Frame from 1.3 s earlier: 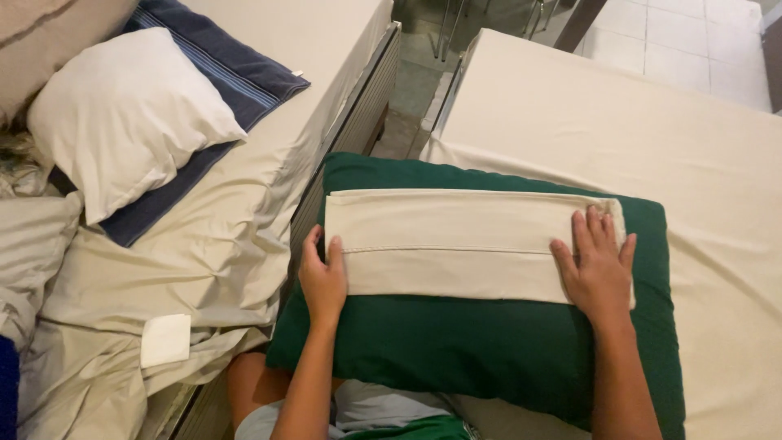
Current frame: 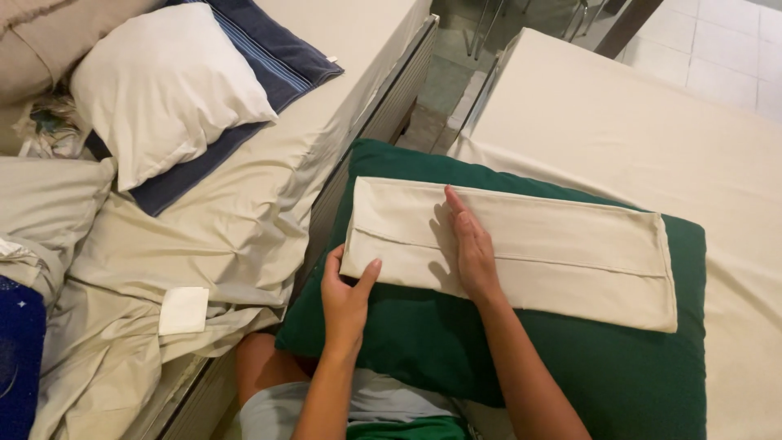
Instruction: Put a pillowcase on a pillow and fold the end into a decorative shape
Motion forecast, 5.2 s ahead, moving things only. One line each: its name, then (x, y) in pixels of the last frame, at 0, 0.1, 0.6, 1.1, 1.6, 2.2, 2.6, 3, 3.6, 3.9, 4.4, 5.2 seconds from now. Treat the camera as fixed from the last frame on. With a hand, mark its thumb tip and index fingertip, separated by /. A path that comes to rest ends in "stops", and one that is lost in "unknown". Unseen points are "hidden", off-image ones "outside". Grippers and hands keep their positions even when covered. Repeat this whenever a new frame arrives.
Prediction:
beige pillowcase: (511, 252) (509, 251) (543, 248) (554, 251) (554, 243) (554, 243) (549, 244) (526, 246) (520, 248) (518, 250) (501, 251) (496, 246)
left hand: (378, 264)/(354, 247) (377, 256)/(355, 242) (454, 277)/(470, 238) (447, 270)/(445, 225) (441, 275)/(463, 233) (444, 281)/(456, 252) (410, 258)/(419, 230) (381, 254)/(394, 229) (489, 273)/(477, 225) (506, 294)/(493, 239) (449, 302)/(484, 260) (511, 292)/(503, 238)
right hand: (466, 215)/(451, 189) (469, 212)/(453, 188) (505, 207)/(475, 186) (505, 219)/(529, 180) (501, 215)/(511, 179) (447, 210)/(445, 182) (428, 297)/(451, 235) (441, 279)/(441, 241) (584, 286)/(560, 254) (573, 281)/(567, 265) (546, 280)/(552, 259) (504, 239)/(497, 212)

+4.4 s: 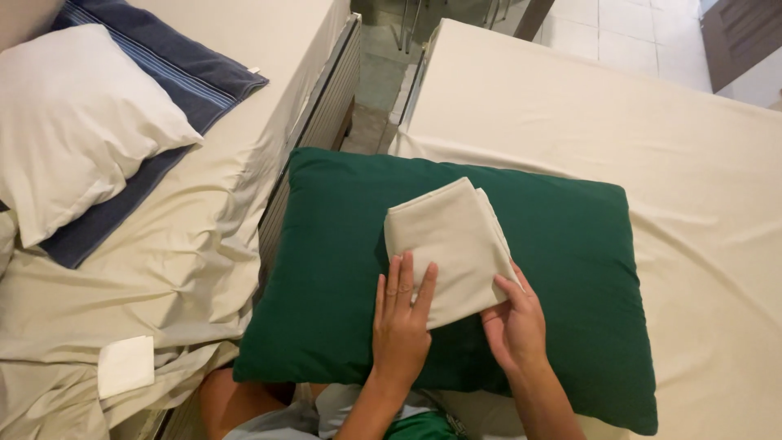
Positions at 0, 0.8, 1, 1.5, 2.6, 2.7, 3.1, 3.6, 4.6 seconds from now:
beige pillowcase: (450, 252) (444, 249) (441, 264) (452, 263) (150, 404) (101, 370) (111, 304) stops
dark green pillow: (452, 279) (452, 279) (452, 279) (452, 279) (452, 279) (452, 279) (452, 279) (457, 285) (475, 263)
left hand: (405, 311)/(433, 265) (462, 295)/(449, 241) (444, 285)/(421, 234) (443, 294)/(408, 240) outside/(97, 421) outside/(52, 396) (151, 361)/(153, 352) (268, 335)/(249, 309) (259, 236)/(279, 211)
right hand: (496, 276)/(499, 252) (450, 241)/(439, 215) (443, 257)/(443, 221) (480, 235)/(508, 217) outside (307, 433)/(280, 421) (346, 377)/(326, 365) (529, 270)/(541, 233) (692, 300)/(675, 284)

